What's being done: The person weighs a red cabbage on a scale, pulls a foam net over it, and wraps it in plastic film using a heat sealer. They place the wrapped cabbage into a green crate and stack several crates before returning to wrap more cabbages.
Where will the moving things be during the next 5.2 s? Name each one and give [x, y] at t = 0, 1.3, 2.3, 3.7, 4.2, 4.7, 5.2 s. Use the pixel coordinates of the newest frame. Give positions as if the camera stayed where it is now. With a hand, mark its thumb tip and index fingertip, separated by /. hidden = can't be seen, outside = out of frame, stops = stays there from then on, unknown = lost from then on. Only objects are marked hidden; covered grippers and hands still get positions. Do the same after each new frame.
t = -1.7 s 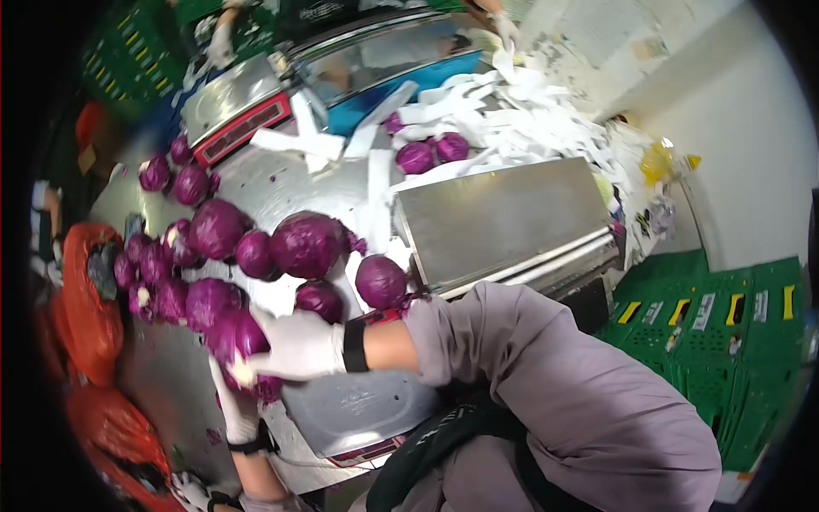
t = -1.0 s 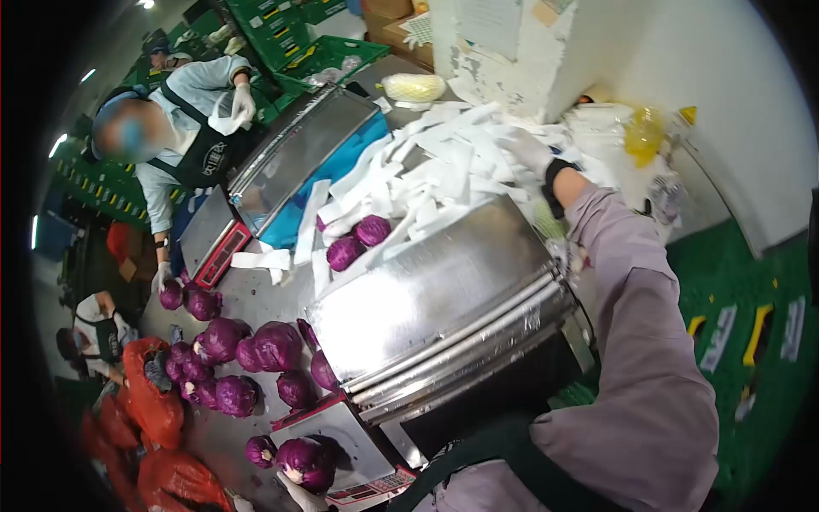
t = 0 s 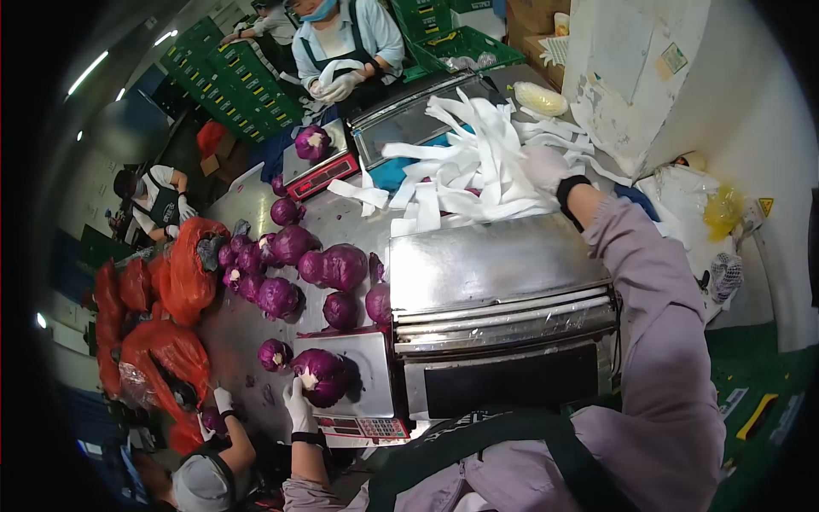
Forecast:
red cabbage: [320, 376] [292, 402] [292, 402] [363, 406] [330, 427] [330, 439] [337, 424]
white foam net sleeve: hidden [420, 495] [357, 457] [356, 397] [319, 424] [323, 448] [323, 412]
left hand: [294, 379]/[293, 376] [351, 452]/[357, 425] [314, 453]/[337, 451] [316, 388]/[333, 389] [302, 401]/[316, 393] [250, 404]/[261, 397] [302, 404]/[313, 390]
right hand: [518, 159]/[520, 155] [362, 434]/[352, 420] [350, 422]/[343, 415] [372, 382]/[371, 386] [301, 384]/[306, 387] [315, 402]/[306, 408] [328, 405]/[327, 392]

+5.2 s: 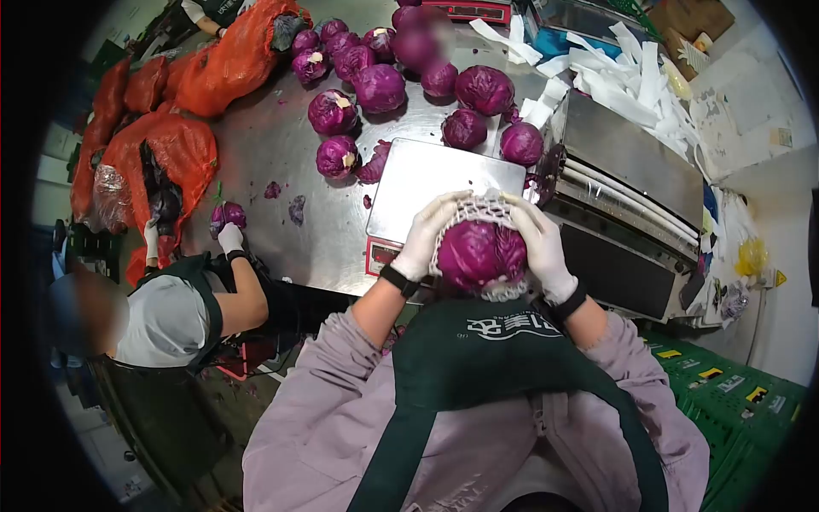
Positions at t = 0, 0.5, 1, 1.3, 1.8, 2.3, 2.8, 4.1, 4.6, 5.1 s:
red cabbage: [481, 251] [483, 240] [476, 237] [470, 232] [471, 240] [463, 243] [443, 212] [431, 203] [432, 216] [433, 216]
white foam net sleeve: [481, 225] [485, 216] [484, 228] [474, 225] [475, 231] [467, 239] [442, 202] [430, 194] [430, 207] [432, 213]
left hand: [453, 206]/[468, 193] [471, 219]/[473, 201] [466, 246]/[477, 232] [449, 272]/[467, 264] [450, 248]/[464, 234] [465, 237]/[461, 203] [445, 219]/[421, 182] [382, 174]/[399, 164] [379, 213]/[410, 209] [368, 252]/[380, 240]
right hand: [512, 213]/[503, 198] [511, 216]/[507, 204] [503, 267]/[498, 260] [507, 260]/[495, 255] [473, 186]/[473, 182] [491, 198]/[490, 182] [482, 237]/[472, 208] [473, 226]/[470, 208] [480, 227]/[484, 212] [493, 227]/[489, 221]

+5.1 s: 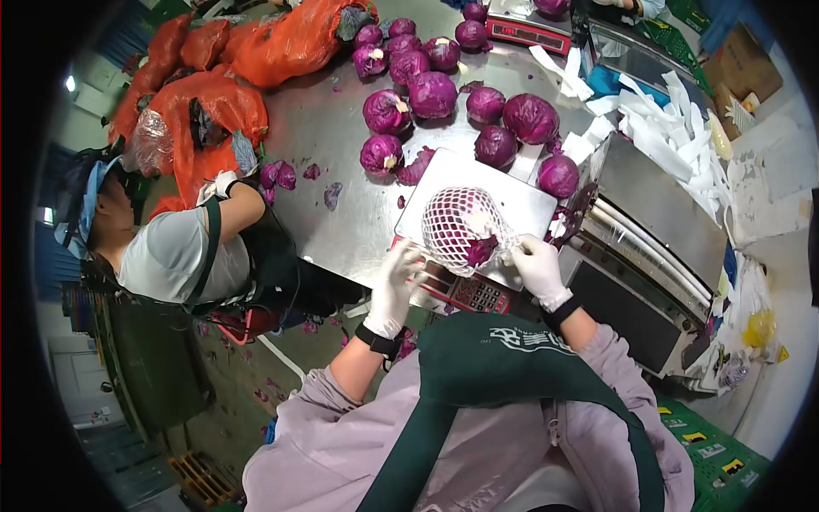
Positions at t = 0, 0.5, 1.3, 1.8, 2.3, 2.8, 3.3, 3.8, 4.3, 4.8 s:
red cabbage: [461, 228] [540, 232] [699, 224] [699, 224] [682, 218] [682, 291] [624, 332] [575, 350] [633, 389] hidden
white foam net sleeve: [461, 225] [540, 232] [699, 224] [699, 224] [682, 218] [682, 291] [624, 332] [575, 350] [633, 389] hidden
clear plastic film sheet: hidden hidden [680, 268] [703, 290] [676, 221] [681, 292] [629, 337] [576, 350] [633, 389] hidden
left hand: [392, 249]/[406, 240] [539, 218]/[514, 198] [641, 234]/[656, 229] [673, 253]/[667, 255] [656, 210]/[679, 183] [668, 255]/[649, 305] [561, 283]/[564, 304] [573, 334]/[584, 336] [654, 348]/[655, 353] [693, 334]/[692, 299]
right hand: [514, 250]/[512, 243] [562, 245]/[574, 211] [712, 294]/[709, 282] [732, 319]/[728, 322] [692, 247]/[693, 221] [721, 307]/[689, 329] [684, 373]/[670, 377] [575, 341]/[562, 336] [656, 362]/[651, 337] unknown

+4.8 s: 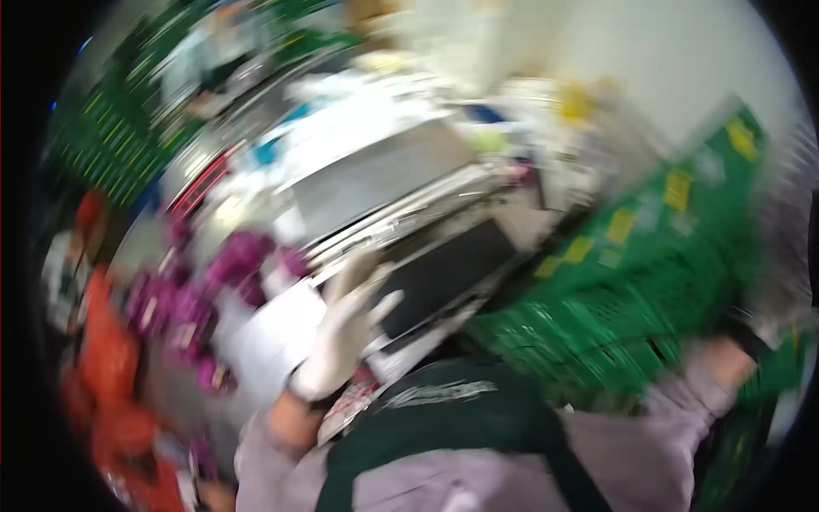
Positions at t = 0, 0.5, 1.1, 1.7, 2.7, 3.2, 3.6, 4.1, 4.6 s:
red cabbage: [243, 253] [243, 253] [244, 250] [222, 261] [256, 336] [258, 344] stops
white foam net sleeve: hidden hidden hidden hidden hidden [393, 294] [332, 303] [343, 438] [307, 363]
left hand: [356, 296]/[363, 253] [224, 333]/[234, 330] [224, 264]/[258, 250] [204, 292]/[222, 261] [265, 348]/[230, 348] [333, 336]/[331, 323] [272, 384]/[281, 363] [271, 379]/[278, 378] [236, 391]/[244, 387]

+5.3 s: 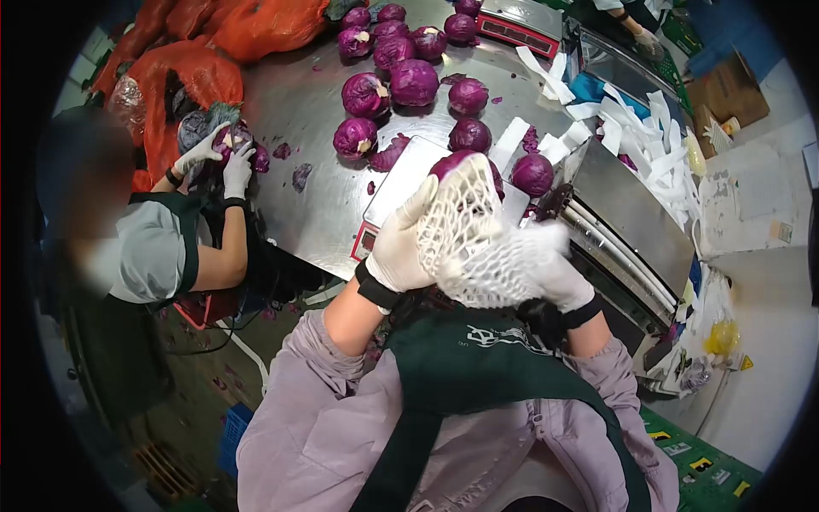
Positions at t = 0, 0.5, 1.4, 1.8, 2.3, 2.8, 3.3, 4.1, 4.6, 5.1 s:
red cabbage: [466, 186] [466, 186] [459, 258] [497, 275] [481, 283] [471, 275] [467, 277] [700, 241] [700, 241] [668, 232]
white foam net sleeve: [480, 246] [469, 149] [460, 257] [497, 277] [468, 281] [470, 273] [467, 277] [700, 241] [700, 241] [668, 232]
clear plastic film sheet: hidden hidden hidden hidden hidden hidden hidden hidden [653, 283] [665, 234]
left hand: [426, 180]/[477, 178] [426, 125]/[428, 142] [419, 223]/[440, 224] [476, 175]/[490, 186] [455, 212]/[490, 228] [441, 221]/[472, 228] [438, 231]/[470, 238] [655, 231]/[649, 206] [615, 258]/[612, 255] [657, 212]/[668, 197]
right hand: [534, 248]/[512, 231] [510, 145]/[509, 159] [498, 231]/[484, 227] [524, 221]/[490, 218] [512, 249]/[510, 234] [534, 249]/[531, 223] [559, 256]/[571, 236] [696, 261]/[696, 245] [678, 315]/[675, 315] [679, 257]/[688, 228]

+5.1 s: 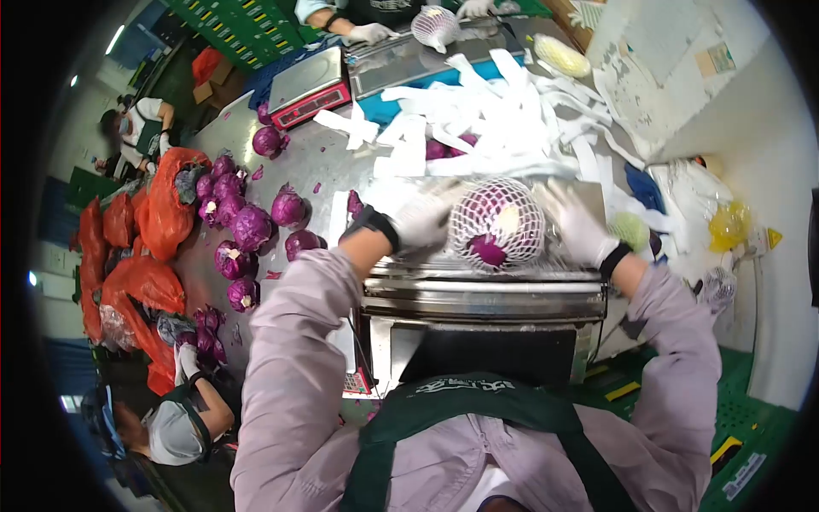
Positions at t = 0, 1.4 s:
red cabbage: [496, 224] [446, 382]
white foam net sleeve: [496, 224] [446, 382]
clear plastic film sheet: [496, 228] [443, 384]
left hand: [460, 217]/[471, 182] [384, 396]/[382, 401]
right hand: [552, 231]/[536, 190] [492, 401]/[490, 401]

